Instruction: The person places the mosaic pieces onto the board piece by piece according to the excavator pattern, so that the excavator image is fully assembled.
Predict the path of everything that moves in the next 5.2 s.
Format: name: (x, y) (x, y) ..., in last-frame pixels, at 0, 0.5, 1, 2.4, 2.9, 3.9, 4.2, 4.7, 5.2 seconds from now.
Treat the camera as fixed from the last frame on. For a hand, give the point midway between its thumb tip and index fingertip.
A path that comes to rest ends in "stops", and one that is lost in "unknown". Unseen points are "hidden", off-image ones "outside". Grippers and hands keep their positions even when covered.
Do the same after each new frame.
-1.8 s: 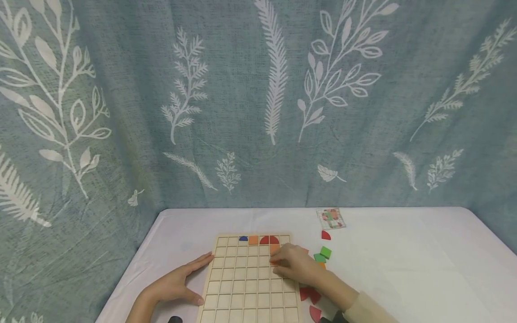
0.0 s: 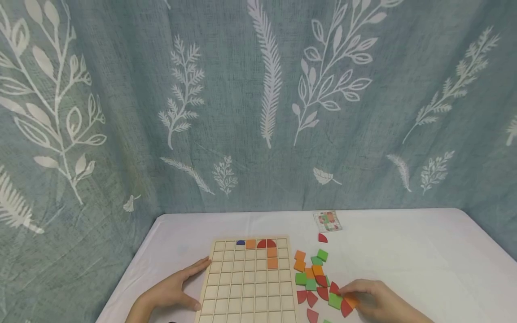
orange square tile: (351, 300) (352, 294) (335, 282) (261, 255) stops
orange square tile: (300, 266) (300, 266) (300, 266) hidden hidden (300, 265) (300, 264) (296, 261) (270, 265)
right hand: (331, 296) (332, 289) (316, 277) (247, 255) (260, 248) (283, 260) (284, 260) (279, 258) (256, 263)

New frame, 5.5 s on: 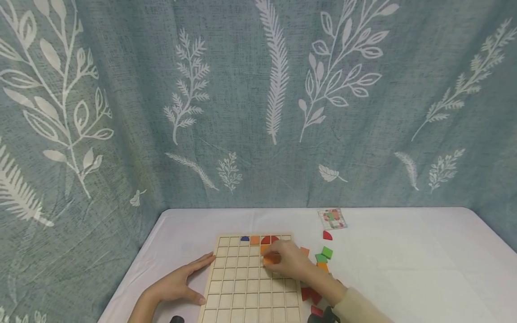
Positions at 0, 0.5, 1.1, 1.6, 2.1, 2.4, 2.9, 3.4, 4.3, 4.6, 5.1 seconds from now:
red quarter-circle tile: (327, 236) (327, 236) (327, 236) (327, 236) (327, 236) (327, 235) (327, 236) (329, 240) (317, 246) (289, 267) (277, 272)
right hand: (254, 257) (251, 259) (252, 260) (258, 258) (294, 242) (311, 233) (313, 235) (316, 237) (301, 245) (275, 265) (264, 269)

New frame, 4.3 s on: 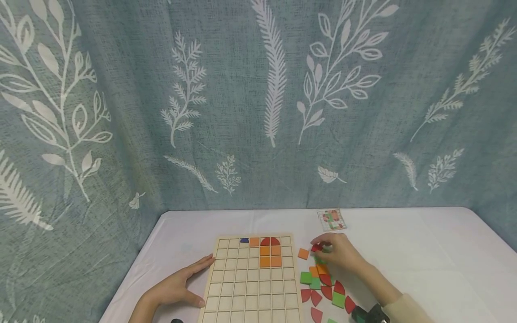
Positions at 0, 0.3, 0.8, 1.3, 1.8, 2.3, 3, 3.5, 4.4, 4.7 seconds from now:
red quarter-circle tile: (317, 248) (288, 269) (277, 275) stops
red quarter-circle tile: (316, 298) (316, 298) (316, 298) (316, 298) (316, 298) (316, 298) (316, 298) (317, 299) (317, 297) (299, 282)
right hand: (301, 247) (275, 267) (264, 272) (265, 275) (263, 272) (299, 265) (298, 297) (298, 299) (297, 296) (282, 281)

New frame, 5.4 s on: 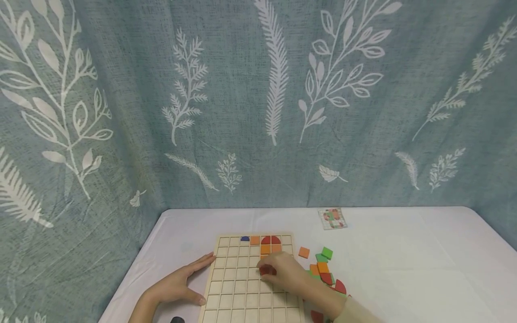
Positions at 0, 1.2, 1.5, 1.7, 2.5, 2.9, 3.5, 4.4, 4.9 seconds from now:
mint green square tile: (322, 258) (322, 258) (322, 258) (322, 258) (321, 257) (320, 254) (306, 252) (259, 249) (254, 250)
right hand: (249, 269) (262, 265) (288, 254) (304, 249) (308, 254) (307, 252) (293, 249) (248, 247) (244, 250)

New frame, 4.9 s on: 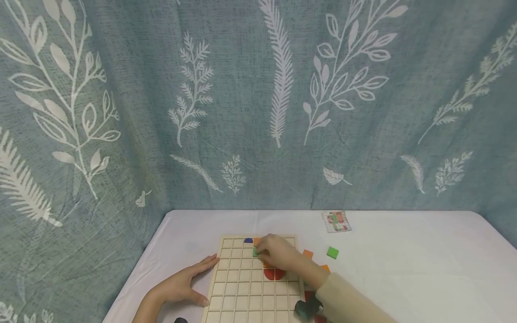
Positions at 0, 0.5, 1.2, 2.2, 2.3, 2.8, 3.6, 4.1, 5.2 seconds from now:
bright green square tile: (309, 279) (309, 279) (309, 279) (309, 278) (309, 278) (310, 277) (291, 270) (267, 264) (256, 262)
right hand: (247, 252) (245, 251) (273, 249) (294, 274) (295, 275) (296, 275) (279, 268) (256, 261) (245, 264)

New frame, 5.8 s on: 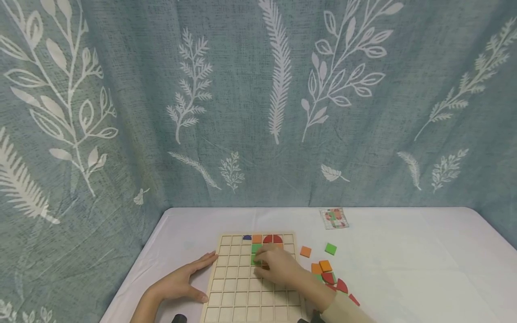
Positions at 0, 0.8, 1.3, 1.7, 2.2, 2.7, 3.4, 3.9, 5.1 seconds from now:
red quarter-circle tile: (329, 277) (330, 277) (330, 277) (339, 275) stops
green square tile: hidden hidden (328, 278) (328, 278) (329, 278) (327, 274) (285, 264) (248, 261) (244, 259)
right hand: (244, 262) (297, 263) (314, 275) (322, 273) (315, 276) (312, 273) (272, 263) (237, 259) (234, 259)

